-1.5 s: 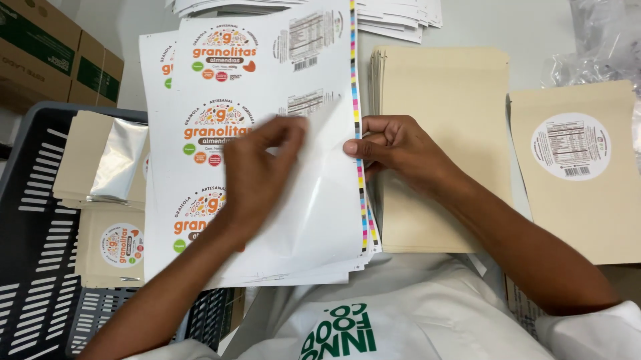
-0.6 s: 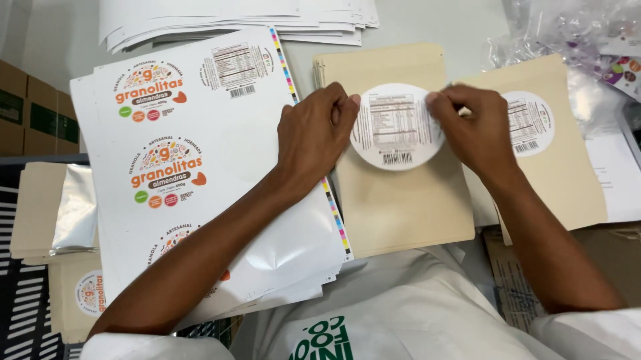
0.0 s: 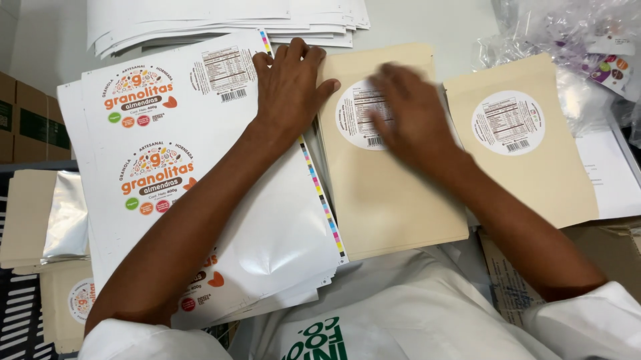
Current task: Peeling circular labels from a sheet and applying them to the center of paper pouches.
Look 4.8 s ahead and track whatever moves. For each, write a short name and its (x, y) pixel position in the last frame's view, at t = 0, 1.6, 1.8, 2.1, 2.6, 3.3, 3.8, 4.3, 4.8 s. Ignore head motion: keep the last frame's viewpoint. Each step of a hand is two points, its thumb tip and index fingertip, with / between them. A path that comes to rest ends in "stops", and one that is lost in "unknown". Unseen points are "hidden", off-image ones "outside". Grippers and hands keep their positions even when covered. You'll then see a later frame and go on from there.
granolitas label sheet: (205, 175) (208, 170) (213, 162) (235, 170) (301, 50) outside stops
round nutrition label: (371, 115) (493, 120) stops
round nutrition label: (225, 72) (236, 67) (252, 45) (274, 51) outside (371, 114) (381, 114) (370, 112) (397, 107)
kraft paper pouch: (391, 153) (491, 158) stops
kraft paper pouch: hidden (381, 158) (381, 158) (381, 158) (381, 158) (381, 158) (381, 158) (390, 148) (403, 140)
right hand: (375, 114)/(373, 86) (274, 96)/(266, 88) (289, 84)/(279, 69) (302, 84)/(294, 74) (432, 14)/(441, 17) (403, 90)/(420, 120) (417, 88)/(419, 111) (359, 133)/(352, 100) (467, 124)/(478, 117)

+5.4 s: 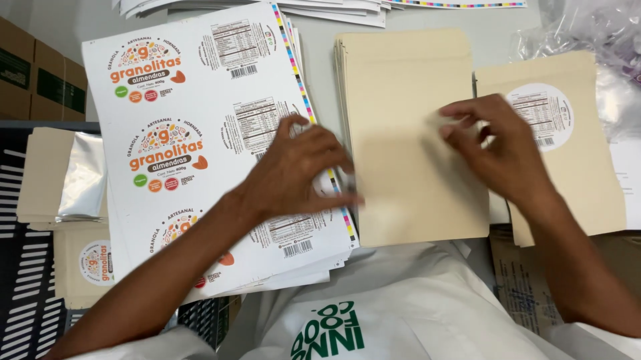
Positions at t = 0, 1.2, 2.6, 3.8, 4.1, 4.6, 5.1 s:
granolitas label sheet: (215, 147) (216, 137) (222, 138) (220, 138) (222, 134) (244, 139) (245, 144)
round nutrition label: (288, 225) (295, 180) (418, 103) (540, 98) (534, 118) stops
round nutrition label: (260, 125) (260, 125) (260, 125) (260, 125) (260, 125) (276, 110) (252, 100)
kraft paper pouch: (413, 138) (413, 138) (413, 138) (548, 131) (554, 146) stops
left hand: (360, 209)/(346, 174) (322, 218)/(323, 199) (378, 68)/(365, 81) (375, 117)/(354, 118) (375, 145)/(344, 141) (332, 144)/(313, 112) (220, 97)/(229, 103)
right hand: (456, 127)/(453, 112) (332, 209)/(312, 174) (448, 76)/(461, 108) (613, 109)/(620, 101) (494, 88)/(490, 82) (324, 115)/(321, 123) (331, 135)/(330, 137)

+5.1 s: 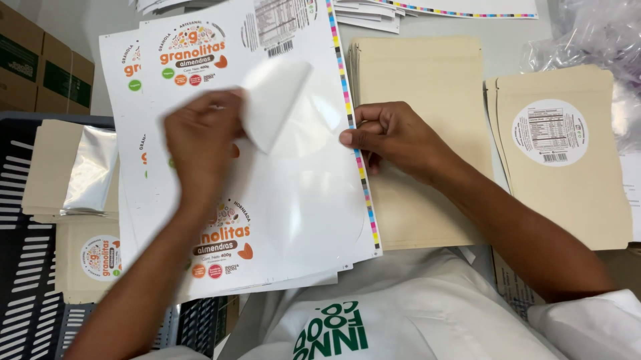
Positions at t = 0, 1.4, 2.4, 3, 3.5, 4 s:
granolitas label sheet: (255, 145) (241, 143) (246, 147) (278, 143) (298, 150) (396, 9)
round nutrition label: (274, 102) (426, 100) (564, 111) stops
round nutrition label: (279, 22) (279, 22) (279, 22) (327, 23) (350, 29) hidden
kraft paper pouch: (426, 142) (435, 142) (584, 143) stops
left hand: (236, 98)/(245, 103) (380, 68)/(365, 42) (378, 133)/(351, 130) (371, 89)/(357, 44) (360, 72)/(358, 60) unknown
right hand: (344, 139)/(342, 142) (424, 94)/(448, 76) (610, 115)/(628, 104) (367, 87)/(353, 72) (374, 87)/(360, 73) outside

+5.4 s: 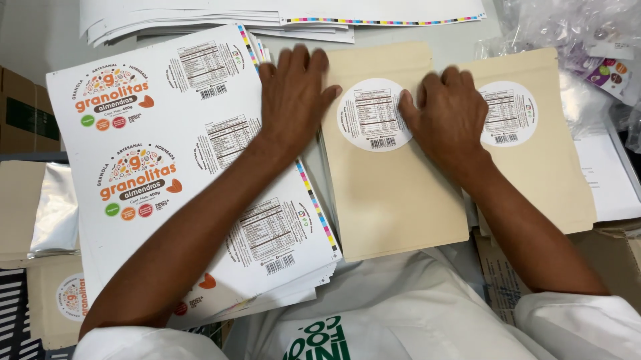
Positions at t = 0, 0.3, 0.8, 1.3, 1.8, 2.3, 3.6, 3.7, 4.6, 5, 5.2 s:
granolitas label sheet: (195, 172) (195, 172) (195, 172) (191, 169) (176, 173) (181, 168) (187, 162) (187, 162) (187, 162) (187, 162) (181, 163)
round nutrition label: (376, 115) (376, 115) (436, 94) (500, 108) (500, 108) (500, 108) (500, 108) (500, 108) (500, 108) (500, 108) hidden
round nutrition label: (268, 234) (268, 234) (268, 234) (272, 216) (262, 208) (264, 210) (383, 153) (389, 143) (375, 122) (433, 102) (494, 111)
kraft paper pouch: (393, 152) (389, 149) (445, 124) (519, 144) (519, 144) (519, 144) (519, 144) (519, 144) (519, 144) (519, 144) hidden
kraft paper pouch: hidden hidden (385, 153) (385, 153) (385, 153) (385, 153) (385, 153) (385, 153) (388, 152) (442, 132) (511, 142)
left hand: (338, 91)/(322, 69) (334, 90)/(323, 59) (332, 114)/(320, 88) (322, 247)/(303, 255) (304, 236)/(296, 214) (277, 230)/(282, 209) (379, 174)/(343, 112) (354, 120)/(334, 129) (338, 88)/(329, 65) (341, 87)/(327, 80) (339, 160)/(312, 162)
right hand: (402, 96)/(421, 103) (356, 171)/(341, 134) (503, 115)/(517, 111) (471, 128)/(461, 136) (312, 225)/(296, 217) (313, 218)/(298, 207) (411, 125)/(416, 154) (415, 112)/(405, 135) (370, 184)/(354, 145) (502, 118)/(512, 115) (566, 104)/(587, 90)

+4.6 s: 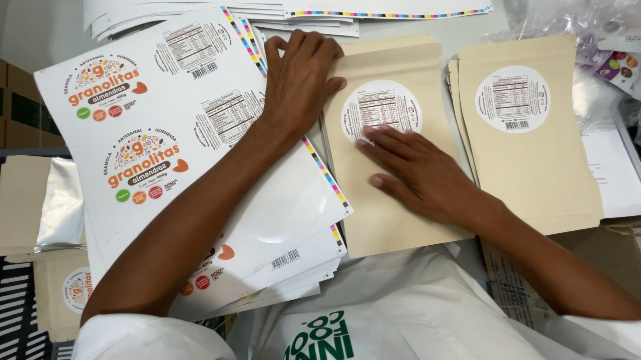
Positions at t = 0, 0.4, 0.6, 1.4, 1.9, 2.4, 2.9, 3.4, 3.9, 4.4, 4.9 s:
granolitas label sheet: (192, 153) (192, 153) (189, 156) (222, 170) (231, 171) (218, 164) stops
round nutrition label: (382, 115) (439, 96) (502, 104) stops
round nutrition label: (230, 118) (230, 118) (230, 118) (267, 140) (157, 112) (367, 119) (381, 103) (380, 101) (377, 106) (377, 106) (388, 95)
kraft paper pouch: (395, 146) (447, 127) (519, 137) stops
kraft paper pouch: hidden (391, 143) (391, 143) (391, 143) (391, 143) (391, 143) (391, 143) (395, 139) (391, 142) (392, 141) (398, 125)
left hand: (344, 82)/(336, 58) (348, 79)/(334, 73) (345, 154)/(318, 156) (303, 161)/(298, 146) (106, 98)/(103, 127) (377, 157)/(341, 99) (346, 83)/(336, 92) (336, 68)/(324, 56) (337, 70)/(326, 52) (337, 72)/(317, 55) (344, 51)/(327, 26)
right hand: (376, 178)/(360, 139) (509, 112)/(520, 110) (574, 98)/(597, 84) (314, 151)/(310, 152) (318, 151)/(315, 145) (398, 111)/(397, 142) (412, 81)/(431, 112) (353, 145)/(342, 108) (401, 168)/(391, 131) (400, 169)/(390, 131) (439, 127)/(469, 100)

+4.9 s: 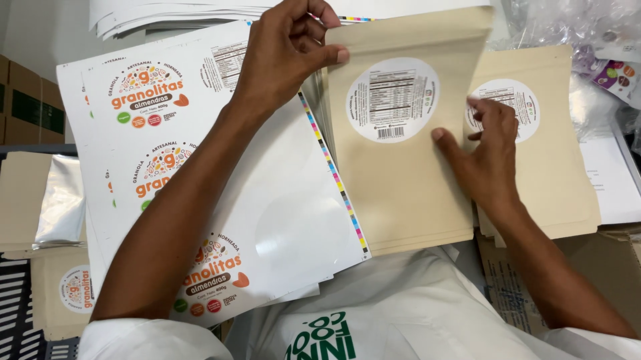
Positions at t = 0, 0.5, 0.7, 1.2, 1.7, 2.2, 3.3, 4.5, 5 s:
granolitas label sheet: (220, 165) (211, 168) (244, 171) (272, 163) (303, 143) (374, 2) (392, 23) stops
round nutrition label: (393, 100) (494, 100) (494, 100) (494, 100) (494, 100) (494, 100) (494, 100) hidden hidden
round nutrition label: (225, 68) (225, 68) (255, 69) (306, 46) (286, 25) (224, 9) (378, 102) (506, 106) (506, 106)
kraft paper pouch: (404, 130) (508, 136) (508, 136) (508, 136) (508, 136) (508, 136) (508, 136) hidden hidden
left hand: (349, 56)/(333, 31) (344, 140)/(322, 142) (373, 155)/(347, 141) (339, 92)/(331, 71) (251, 10)/(252, 22) outside/(161, 15) (345, 73)/(329, 46) (332, 235)/(325, 197) (340, 233)/(320, 201)
right hand: (440, 132)/(471, 106) (565, 97)/(579, 82) (415, 84)/(402, 87) (343, 88)/(329, 74) (382, 81)/(389, 94) outside (407, 82)/(425, 91) (568, 110)/(592, 89) (387, 160)/(382, 143)

